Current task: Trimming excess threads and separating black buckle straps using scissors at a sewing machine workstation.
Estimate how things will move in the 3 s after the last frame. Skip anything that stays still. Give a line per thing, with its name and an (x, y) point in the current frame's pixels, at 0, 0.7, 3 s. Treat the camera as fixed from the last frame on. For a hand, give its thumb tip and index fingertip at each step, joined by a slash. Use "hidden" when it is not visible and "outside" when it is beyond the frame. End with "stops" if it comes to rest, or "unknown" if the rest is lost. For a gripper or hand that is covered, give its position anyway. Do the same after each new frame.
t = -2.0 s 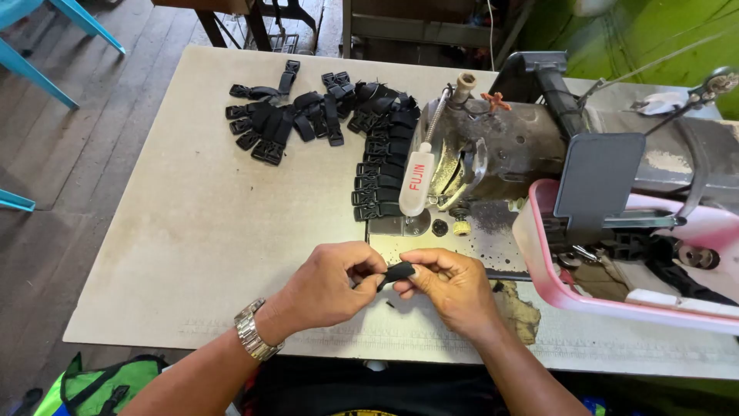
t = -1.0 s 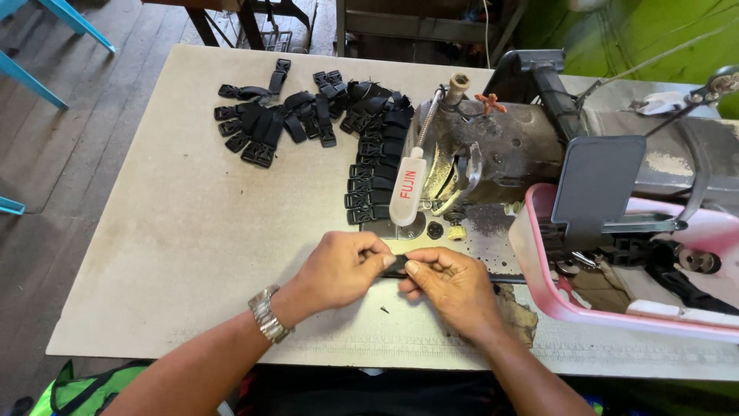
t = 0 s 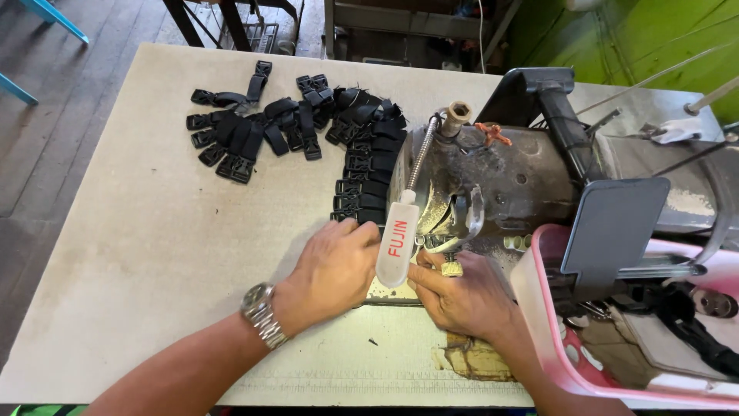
right hand: (418, 280)/(405, 274) (427, 276)/(417, 273) (703, 378)/(717, 385)

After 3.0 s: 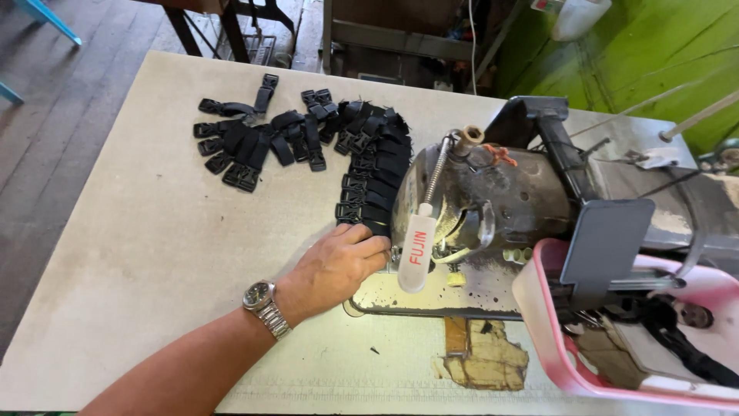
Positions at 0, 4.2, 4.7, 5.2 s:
chain of sewn black buckle straps: (372, 168) (351, 197) (339, 201) (310, 211)
black buckle strap: hidden (339, 287) (268, 288) (209, 328)
left hand: (378, 258)/(380, 265) (349, 288)/(345, 287) (278, 290)/(277, 281) (213, 309)/(218, 302)

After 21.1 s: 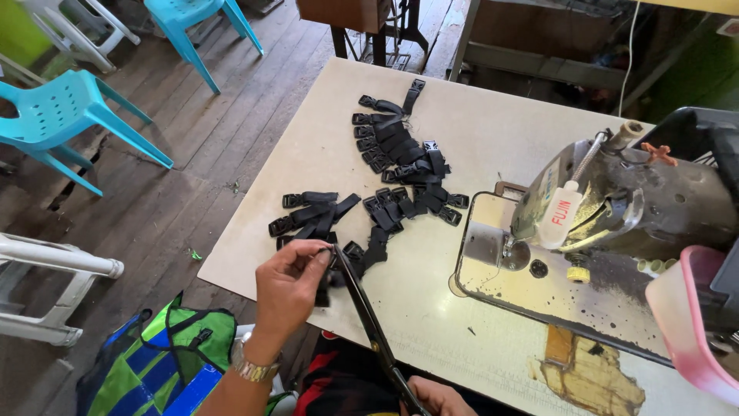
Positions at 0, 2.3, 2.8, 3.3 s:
left hand: (324, 253)/(327, 250) (327, 270)/(325, 268) (321, 260)/(320, 262) (324, 261)/(329, 270)

